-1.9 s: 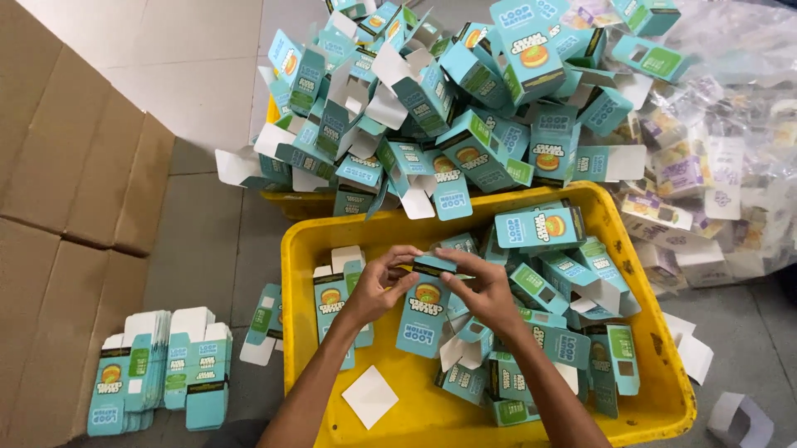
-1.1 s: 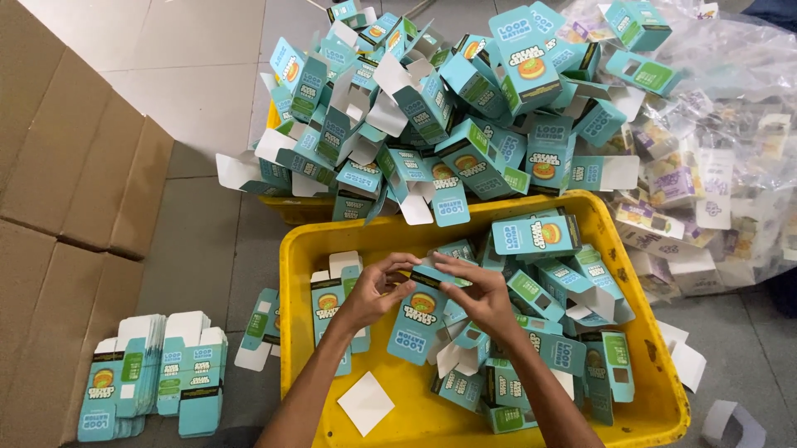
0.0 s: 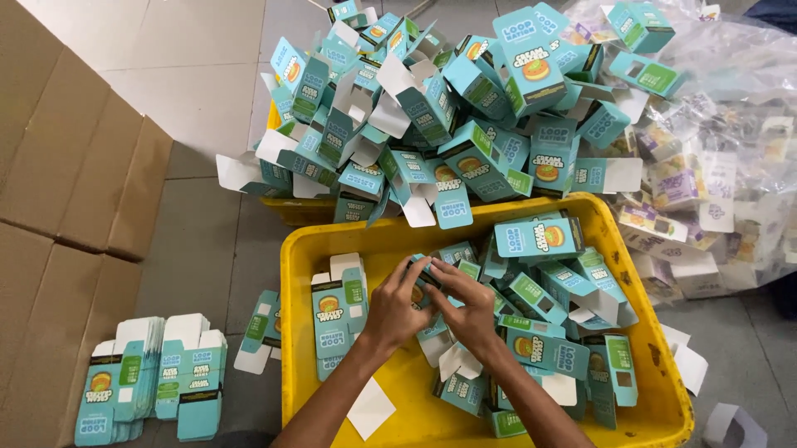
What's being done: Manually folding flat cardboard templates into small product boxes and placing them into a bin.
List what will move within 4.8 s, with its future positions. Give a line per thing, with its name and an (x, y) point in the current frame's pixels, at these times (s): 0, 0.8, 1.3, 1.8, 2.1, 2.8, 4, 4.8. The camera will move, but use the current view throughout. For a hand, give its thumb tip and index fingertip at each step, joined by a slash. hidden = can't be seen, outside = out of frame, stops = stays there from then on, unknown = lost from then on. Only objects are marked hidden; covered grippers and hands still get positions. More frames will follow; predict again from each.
teal cream cracker box: (423, 292) (452, 320) (473, 366) stops
teal cream cracker box: (337, 307) (337, 307) (338, 306) (388, 299) (399, 293) (407, 296) (405, 319) (399, 322)
left hand: (433, 292)/(430, 256) (409, 277)/(382, 235) (303, 234)/(302, 234) (348, 248)/(339, 224) (407, 282)/(422, 287) (412, 315)/(404, 278) (416, 306)/(420, 256) (418, 310)/(407, 247)
right hand: (427, 283)/(429, 263) (469, 266)/(468, 262) (338, 315)/(366, 295) (419, 291)/(418, 293) (418, 290)/(431, 265) (414, 303)/(425, 277) (432, 301)/(442, 299) (427, 298)/(423, 268)

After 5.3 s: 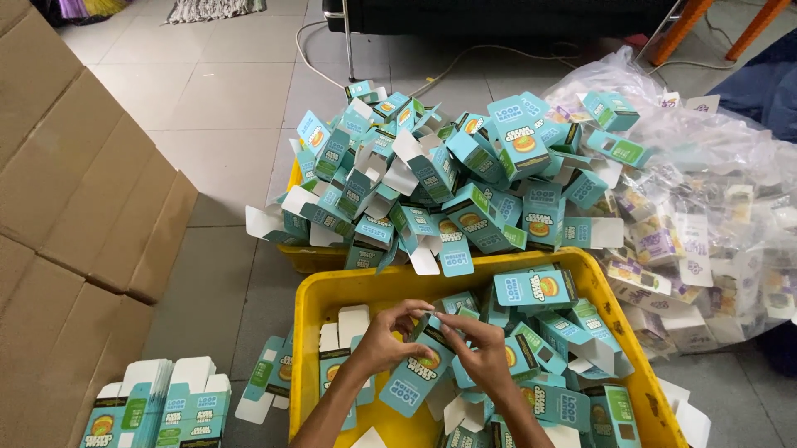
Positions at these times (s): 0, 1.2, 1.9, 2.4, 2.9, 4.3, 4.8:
teal cream cracker box: (417, 366) (420, 362) (499, 349) (522, 315) stops
teal cream cracker box: (335, 366) (335, 366) (335, 366) (335, 366) (335, 366) (402, 337) (417, 312)
left hand: (433, 362)/(433, 313) (428, 335)/(422, 314) (379, 293)/(389, 271) (348, 283)/(350, 277) (355, 282)/(357, 279) (413, 318)/(389, 328) (422, 314)/(397, 260)
right hand: (443, 332)/(437, 314) (437, 341)/(437, 309) (525, 309)/(548, 306) (366, 417)/(350, 362) (362, 414)/(351, 348) (430, 346)/(429, 301) (437, 306)/(449, 275)

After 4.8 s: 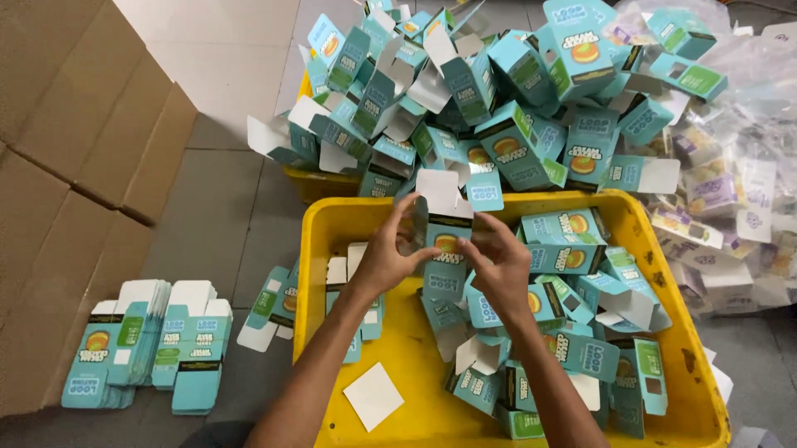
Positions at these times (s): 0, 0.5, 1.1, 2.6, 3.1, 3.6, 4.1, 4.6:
teal cream cracker box: (446, 243) (449, 266) (436, 270) (438, 271) (585, 228) (577, 225) stops
flat teal box template: (352, 309) (352, 309) (352, 309) (352, 309) (352, 309) (352, 309) (352, 309) (360, 328)
left hand: (443, 251)/(418, 190) (441, 265)/(444, 217) (438, 257)/(432, 208) (436, 254)/(442, 220) (392, 207)/(393, 203) (379, 200)/(385, 211) (391, 208)/(392, 220) (389, 220)/(389, 226)
right hand: (460, 245)/(476, 211) (466, 244)/(468, 240) (455, 247)/(451, 232) (448, 250)/(451, 219) (561, 215)/(608, 183) (379, 348)/(357, 293) (374, 358)/(364, 297) (368, 320)/(389, 273)

